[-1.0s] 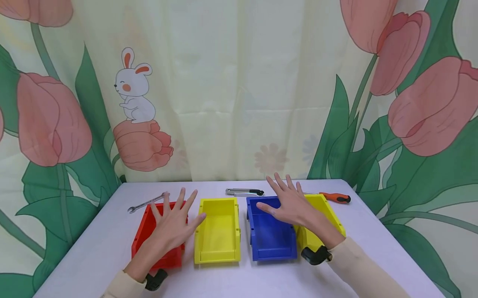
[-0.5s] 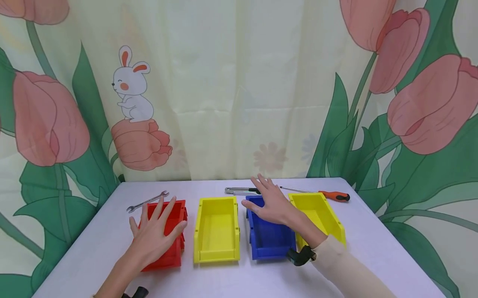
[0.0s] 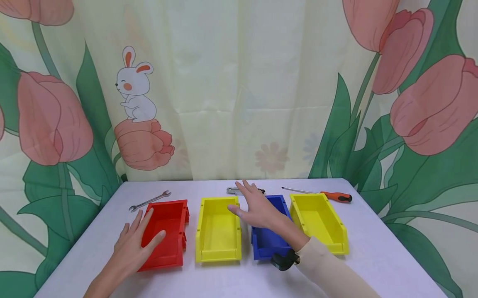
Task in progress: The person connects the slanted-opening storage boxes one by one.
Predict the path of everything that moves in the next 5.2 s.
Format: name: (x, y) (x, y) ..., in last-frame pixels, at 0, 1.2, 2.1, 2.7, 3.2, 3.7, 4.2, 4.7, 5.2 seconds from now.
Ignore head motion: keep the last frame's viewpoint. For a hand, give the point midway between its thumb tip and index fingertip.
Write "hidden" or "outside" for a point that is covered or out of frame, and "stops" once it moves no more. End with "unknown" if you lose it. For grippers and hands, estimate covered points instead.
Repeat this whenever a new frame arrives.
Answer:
red storage bin: (164, 233) (164, 233) (163, 233) (162, 232) (169, 231) stops
yellow storage bin: (219, 229) (219, 229) (219, 229) (219, 227) (217, 220) stops
left hand: (159, 223) (158, 237) (155, 240) (155, 240) (162, 237) (166, 237) (167, 237) unknown
right hand: (235, 196) (231, 206) (235, 211) (235, 208) (235, 199) stops

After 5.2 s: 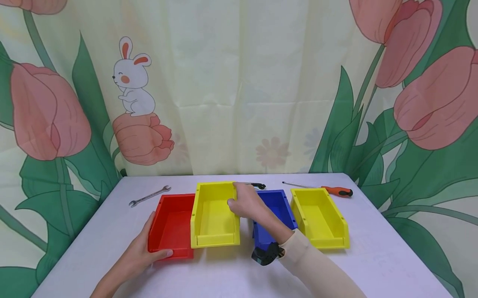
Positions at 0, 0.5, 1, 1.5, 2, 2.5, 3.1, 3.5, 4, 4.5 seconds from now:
right hand: (234, 192) (232, 192) (216, 191) (195, 205) stops

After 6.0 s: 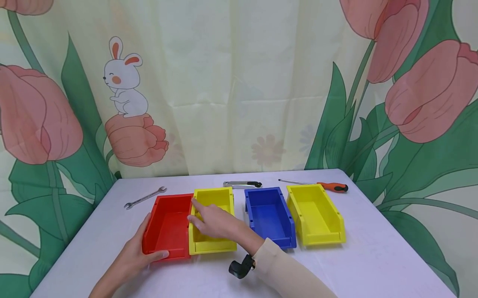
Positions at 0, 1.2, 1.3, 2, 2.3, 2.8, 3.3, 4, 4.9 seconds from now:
right hand: (191, 212) (191, 212) (192, 212) (192, 212) (192, 213) (192, 215) (192, 215) (223, 206) (279, 197)

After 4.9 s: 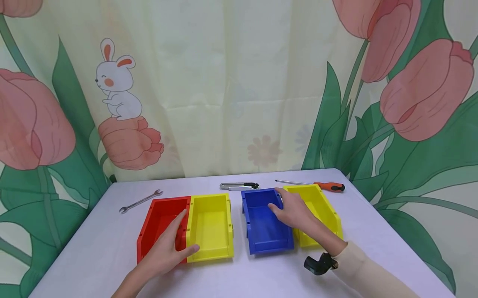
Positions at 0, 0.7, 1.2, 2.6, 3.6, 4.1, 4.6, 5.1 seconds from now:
blue storage bin: (267, 221) (267, 221) (267, 221) (255, 210) stops
right hand: (276, 198) (281, 202) (280, 201) (271, 189) (267, 193) (258, 186) (234, 199) (232, 199)

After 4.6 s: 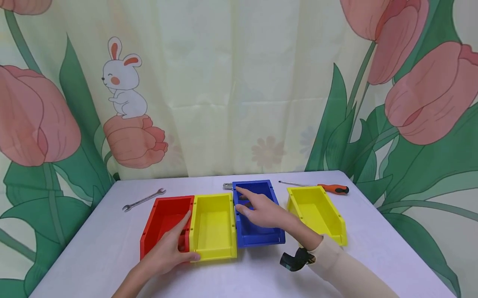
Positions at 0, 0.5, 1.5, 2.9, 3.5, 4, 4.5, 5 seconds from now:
left hand: (198, 235) (198, 234) (198, 235) (198, 234) (198, 234) (198, 234) (199, 235) (222, 228)
right hand: (238, 199) (236, 199) (236, 201) (236, 203) (236, 206) (236, 209) (239, 212) (288, 195)

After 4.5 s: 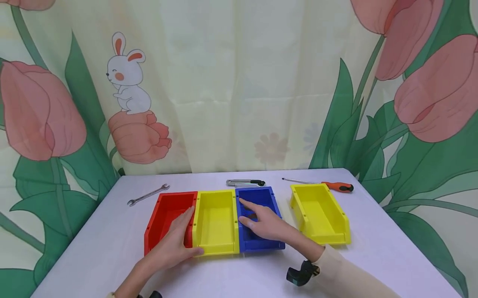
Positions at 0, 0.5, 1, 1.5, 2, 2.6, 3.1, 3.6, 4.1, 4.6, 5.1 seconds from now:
yellow storage bin: (320, 214) (320, 214) (320, 214) (320, 214) (321, 215) (313, 209) (306, 205) stops
left hand: (201, 231) (224, 225) (244, 226) stops
right hand: (241, 209) (291, 193) (337, 197) (336, 203) (337, 203) (330, 197) (322, 192) (321, 191) (320, 193) (319, 192) (311, 180)

